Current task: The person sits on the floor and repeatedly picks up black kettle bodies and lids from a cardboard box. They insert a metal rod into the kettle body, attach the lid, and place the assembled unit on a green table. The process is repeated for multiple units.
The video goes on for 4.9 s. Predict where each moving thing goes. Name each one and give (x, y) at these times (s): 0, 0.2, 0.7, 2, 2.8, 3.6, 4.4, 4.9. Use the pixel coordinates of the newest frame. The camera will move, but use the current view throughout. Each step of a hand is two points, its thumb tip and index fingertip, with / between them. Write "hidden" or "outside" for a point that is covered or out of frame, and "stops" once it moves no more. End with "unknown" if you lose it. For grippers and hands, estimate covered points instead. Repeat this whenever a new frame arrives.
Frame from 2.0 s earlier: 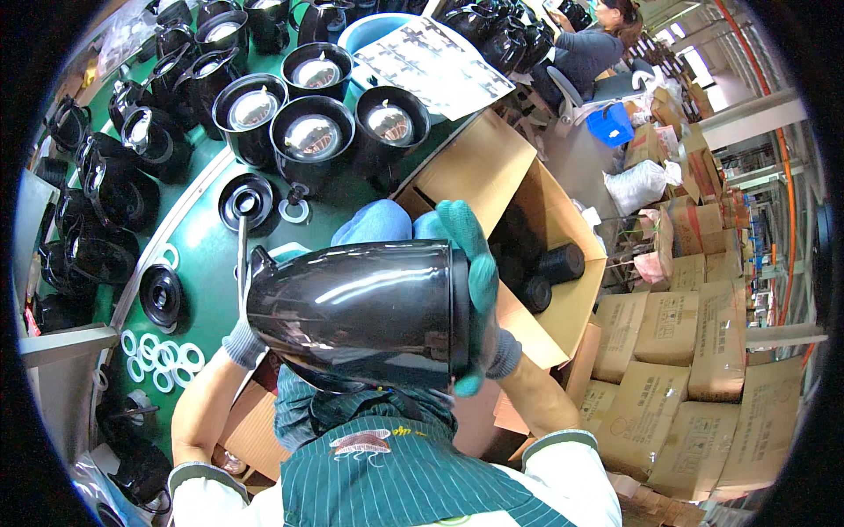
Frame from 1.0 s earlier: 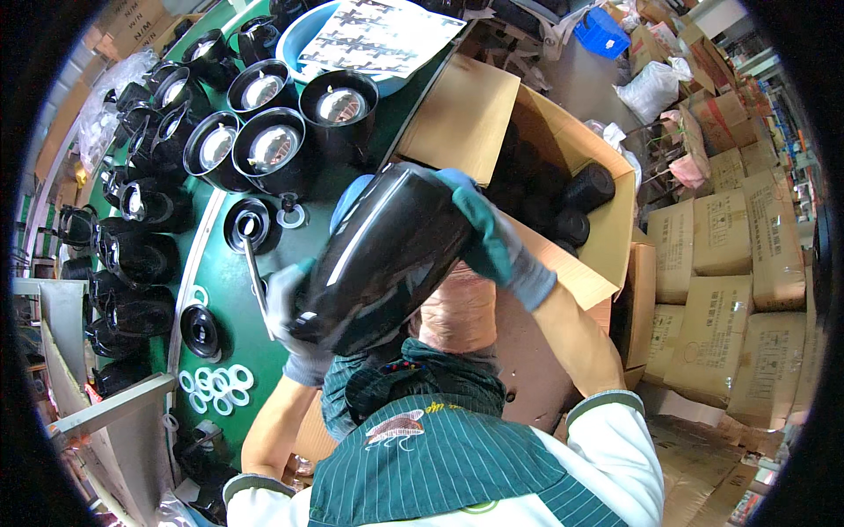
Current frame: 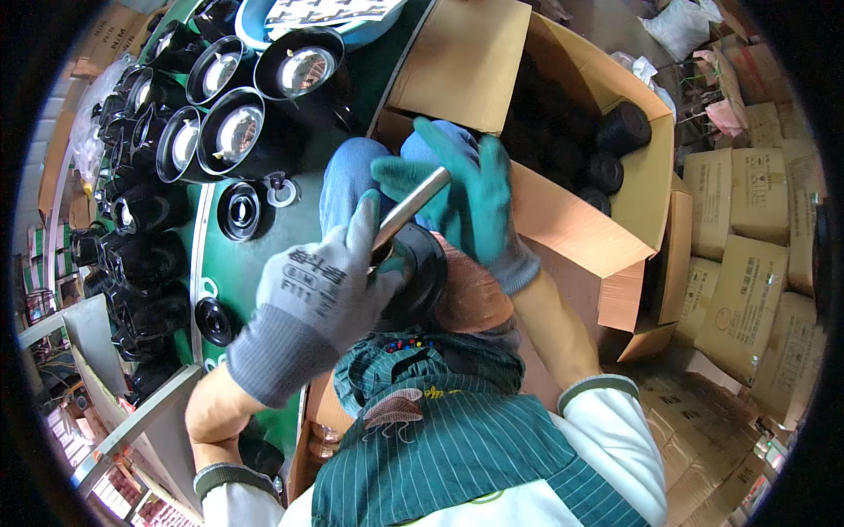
glossy black kettle: (406, 279) (406, 279) (406, 279) (401, 279) (165, 27) (203, 71) hidden hidden
glossy black kettle: hidden hidden hidden hidden hidden (179, 27) (220, 170) (390, 286)
metal T-handle socket wrench: (389, 228) (400, 237) (381, 284) (253, 267) (245, 253) stops
left hand: (386, 278)/(364, 196) (415, 284)/(364, 220) (338, 239)/(355, 188) (264, 286)/(246, 282) (157, 52)/(141, 33) (173, 42)/(170, 32) (155, 279)/(142, 241) unknown
right hand: (435, 183)/(407, 145) (387, 186)/(370, 152) (477, 324)/(450, 334) (422, 352)/(422, 244) (419, 77)/(373, 84) (462, 104)/(416, 103) (316, 263)/(304, 215) (439, 376)/(443, 325)

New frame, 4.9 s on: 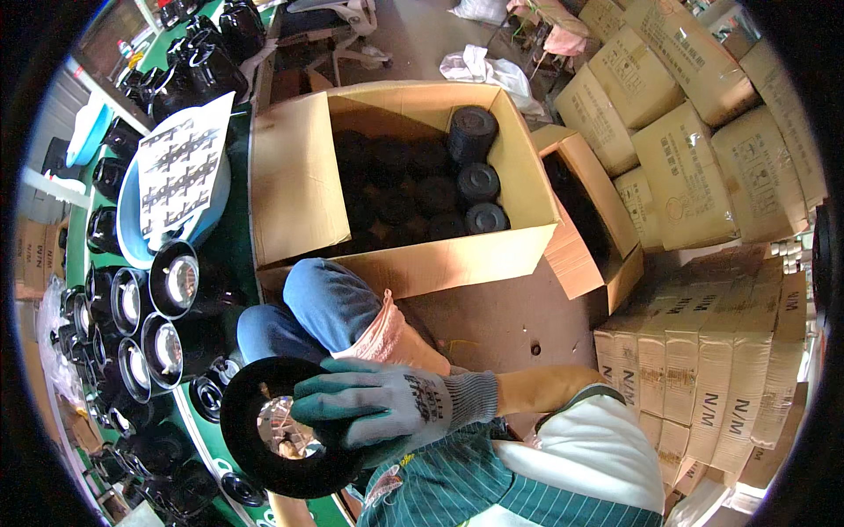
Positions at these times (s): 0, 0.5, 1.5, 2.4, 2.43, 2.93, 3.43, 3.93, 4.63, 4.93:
glossy black kettle: (293, 427) (282, 423) (263, 415) (283, 434) (282, 433) (285, 422) (288, 425) (275, 438) (286, 397) (312, 363)
round black screw-on lid: hidden hidden (302, 374) (306, 373) (304, 373) (326, 370) (325, 373) (300, 388) (309, 341) (285, 286)
right hand: (368, 466)/(340, 435) (376, 193)/(385, 173) (350, 426)/(254, 356) (315, 449)/(240, 361) (313, 445)/(237, 363) (305, 383)/(261, 357) (278, 384)/(243, 351) (342, 480)/(235, 407) (313, 411)/(252, 346) (282, 290)/(259, 285)

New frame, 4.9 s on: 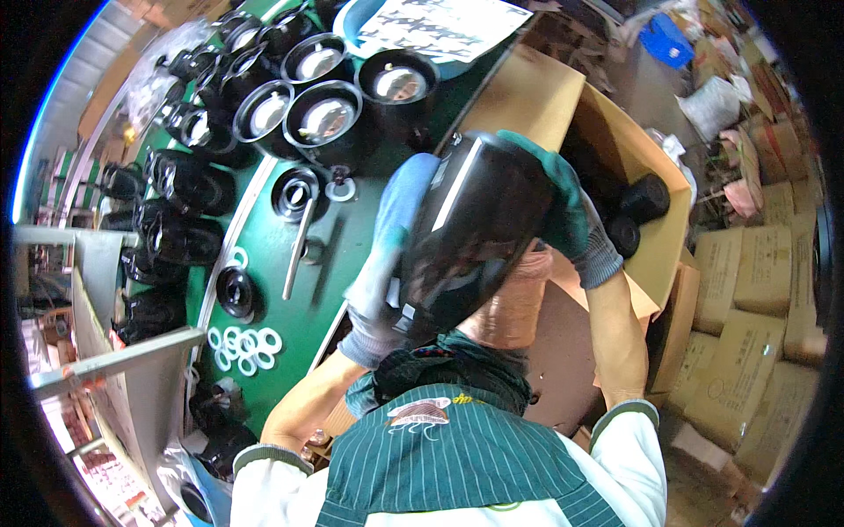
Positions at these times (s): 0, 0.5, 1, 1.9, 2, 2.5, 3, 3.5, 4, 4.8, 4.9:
glossy black kettle: (468, 237) (454, 305) (454, 305) (454, 305) (454, 305) (454, 305) (441, 299) (465, 205) (219, 302) (175, 285) (166, 263)
metal T-handle socket wrench: (299, 249) (311, 235) (462, 261) (454, 269) (458, 265) (405, 286) (284, 255) (284, 247) stops
round black screw-on lid: (517, 165) (463, 295) (463, 295) (443, 301) (442, 292) (444, 272) (436, 284) (501, 141) (234, 259) hidden hidden
left hand: (419, 291)/(396, 251) (323, 252)/(302, 228) (455, 300)/(445, 230) (485, 208)/(496, 208) (521, 217)/(518, 210) (335, 148)/(378, 132) (297, 261)/(282, 259) (336, 321)/(282, 282) (197, 344)/(180, 333) (152, 269)/(135, 275) (136, 241)/(119, 240)
right hand: (551, 161)/(501, 144) (484, 194)/(449, 189) (513, 210)/(493, 192) (472, 406)/(484, 372) (437, 407)/(460, 374) (536, 320)/(539, 227) (447, 345)/(451, 278) (558, 188)/(507, 166) (276, 270)/(276, 268) (488, 183)/(434, 194) (501, 183)/(448, 189)

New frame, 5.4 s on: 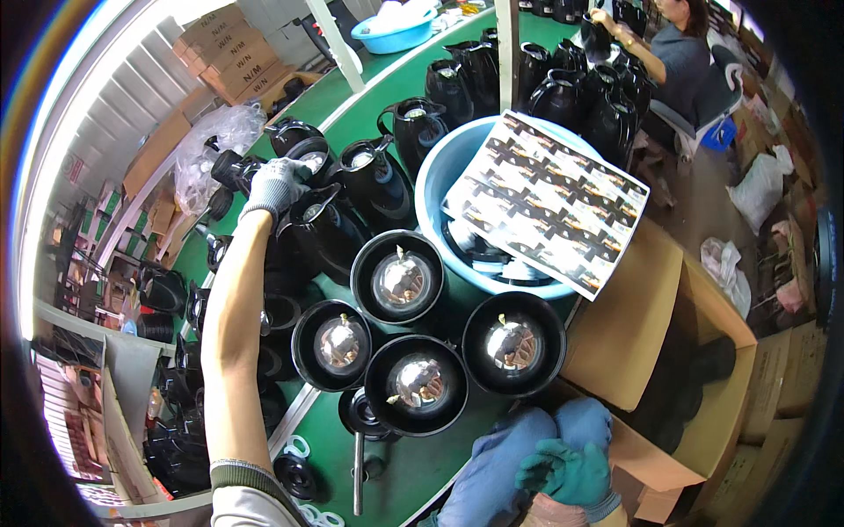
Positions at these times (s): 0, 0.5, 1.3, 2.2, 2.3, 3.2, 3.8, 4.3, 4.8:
glossy black kettle: (311, 163) (266, 145) outside (394, 488) (389, 480) (496, 470) outside outside outside
round black screw-on lid: hidden hidden hidden hidden hidden (612, 471) outside outside outside
left hand: (310, 189)/(309, 178) (242, 178)/(243, 157) outside (448, 482)/(453, 464) (447, 481)/(451, 463) (495, 481)/(503, 461) outside outside outside
right hand: (594, 441)/(540, 447) (577, 445)/(530, 443) outside (651, 376)/(650, 378) (629, 381)/(639, 372) (623, 496)/(638, 434) outside outside outside

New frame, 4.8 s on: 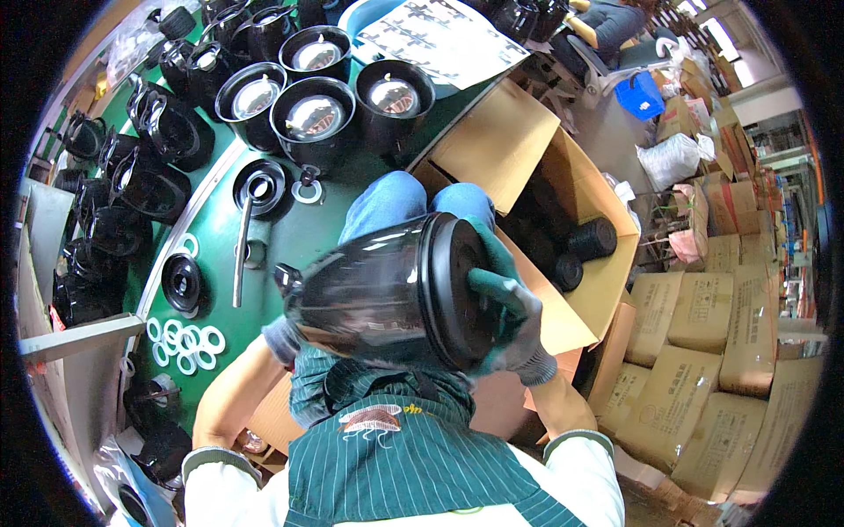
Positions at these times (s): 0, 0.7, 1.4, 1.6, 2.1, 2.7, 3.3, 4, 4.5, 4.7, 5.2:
glossy black kettle: (373, 295) (385, 294) (402, 277) (396, 284) (383, 287) (378, 277) (380, 287) (498, 288) (478, 271) (463, 298) (431, 269)
round black screw-on lid: (462, 291) (494, 293) (492, 273) (498, 290) (495, 301) (487, 274) (488, 270) hidden hidden hidden (551, 282)
left hand: (363, 306)/(381, 291) (327, 274)/(335, 253) (338, 268)/(321, 230) (323, 254)/(319, 226) (342, 267)/(351, 243) (316, 270)/(318, 237) (323, 268)/(321, 232) (391, 348)/(441, 243) (509, 367)/(454, 293) (454, 394)/(443, 354) (303, 265)/(270, 206)
right hand: (464, 375)/(466, 267) (490, 371)/(491, 233) (496, 248)/(487, 199) (506, 279)/(500, 214) (479, 353)/(485, 224) (474, 267)/(474, 210) (491, 271)/(478, 203) (540, 269)/(505, 227) (547, 293)/(511, 239) (542, 282)/(485, 244) (571, 283)/(547, 223)

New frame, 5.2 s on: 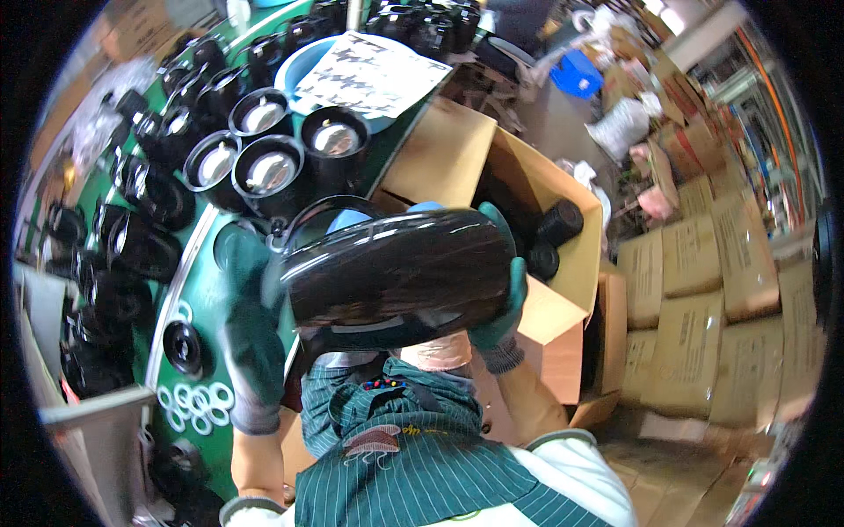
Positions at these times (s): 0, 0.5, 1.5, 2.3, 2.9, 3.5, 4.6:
glossy black kettle: (396, 277) (381, 286) (381, 324) (390, 321) (390, 326) (383, 333) (391, 315)
metal T-handle socket wrench: hidden hidden (248, 284) (294, 270) (236, 294) (257, 297) (296, 246)
round black screw-on lid: (505, 261) (482, 266) (379, 307) (382, 295) (383, 299) (377, 311) (389, 301)
left hand: (283, 290)/(248, 247) (262, 319)/(247, 258) (266, 294)/(248, 279) (292, 282)/(284, 272) (241, 304)/(216, 288) (404, 362)/(373, 314) (282, 290)/(276, 262)
right hand: (522, 256)/(488, 212) (485, 275)/(457, 228) (429, 283)/(438, 253) (375, 330)/(378, 302) (404, 313)/(398, 304) (407, 306)/(394, 306) (453, 243)/(413, 229)

